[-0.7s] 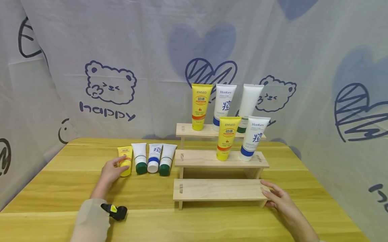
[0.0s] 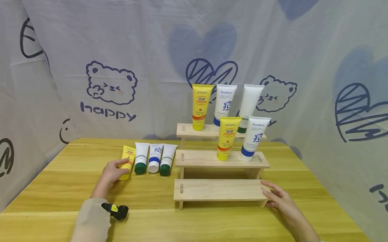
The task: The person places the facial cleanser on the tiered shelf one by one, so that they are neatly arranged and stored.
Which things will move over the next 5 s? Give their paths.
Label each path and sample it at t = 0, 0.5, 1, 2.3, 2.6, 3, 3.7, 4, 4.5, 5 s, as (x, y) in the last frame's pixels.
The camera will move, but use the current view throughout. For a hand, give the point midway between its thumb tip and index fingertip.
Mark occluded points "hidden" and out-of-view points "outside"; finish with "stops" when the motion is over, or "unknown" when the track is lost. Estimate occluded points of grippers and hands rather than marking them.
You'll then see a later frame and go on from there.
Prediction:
yellow cleanser tube: (127, 163) (126, 163) (124, 163) (129, 143) (138, 143) (146, 143) (167, 137) (175, 136) (186, 133) (197, 135)
left hand: (130, 163) (127, 164) (127, 160) (139, 144) (144, 143) (151, 141) (169, 137) (177, 139) (188, 138) (197, 140)

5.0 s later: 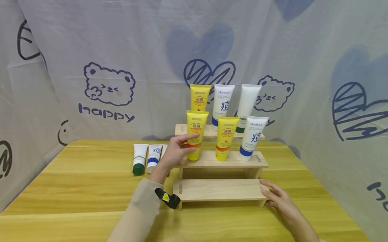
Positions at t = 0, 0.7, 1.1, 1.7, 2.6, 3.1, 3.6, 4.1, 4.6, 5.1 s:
left hand: (196, 140) (198, 145) (195, 146) (179, 141) (142, 145) (142, 151) (143, 155) (144, 157) stops

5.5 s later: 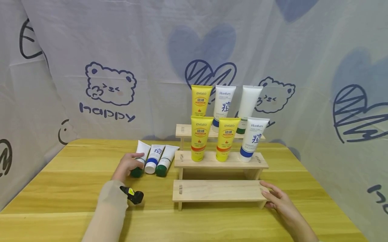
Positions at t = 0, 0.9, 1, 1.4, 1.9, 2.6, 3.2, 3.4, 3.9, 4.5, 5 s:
white tube with green cap: (141, 158) (133, 150) (134, 150) (136, 144) (141, 141) (147, 138) (165, 148) (171, 152) (185, 158) (202, 165) (214, 168)
left hand: (144, 159) (141, 152) (142, 151) (143, 147) (146, 142) (154, 144) (170, 152) (175, 156) (188, 163) (204, 168) (215, 172)

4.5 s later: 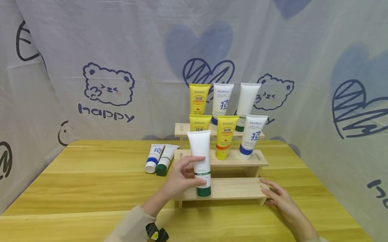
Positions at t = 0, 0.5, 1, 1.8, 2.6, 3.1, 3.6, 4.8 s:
white tube with green cap: (201, 163) (214, 167) (228, 165) (252, 165) (258, 167) stops
left hand: (204, 167) (215, 170) (229, 168) (252, 172) (255, 176) (252, 177) (243, 178) (203, 180)

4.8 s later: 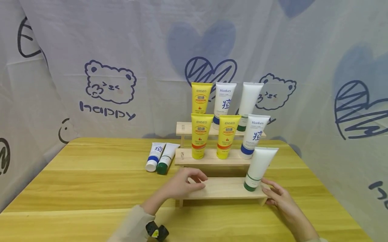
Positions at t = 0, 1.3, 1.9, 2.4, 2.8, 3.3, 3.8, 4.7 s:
white tube with blue band: (155, 157) (155, 157) (155, 157) (155, 156) (155, 157) (153, 158) (148, 153) (143, 140)
left hand: (204, 179) (156, 159) (154, 155) (156, 155) (155, 157) (155, 161) (151, 157) (151, 147)

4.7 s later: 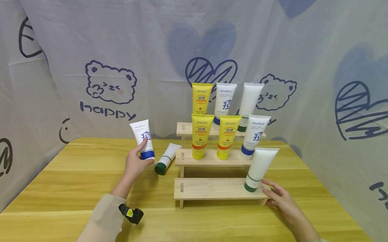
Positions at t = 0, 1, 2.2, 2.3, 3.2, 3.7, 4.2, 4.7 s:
white tube with blue band: (144, 141) (160, 145) (203, 166) (206, 167) (230, 165) (233, 170) stops
left hand: (151, 147) (168, 149) (206, 167) (208, 167) (229, 172) (232, 176) (226, 182) (213, 180)

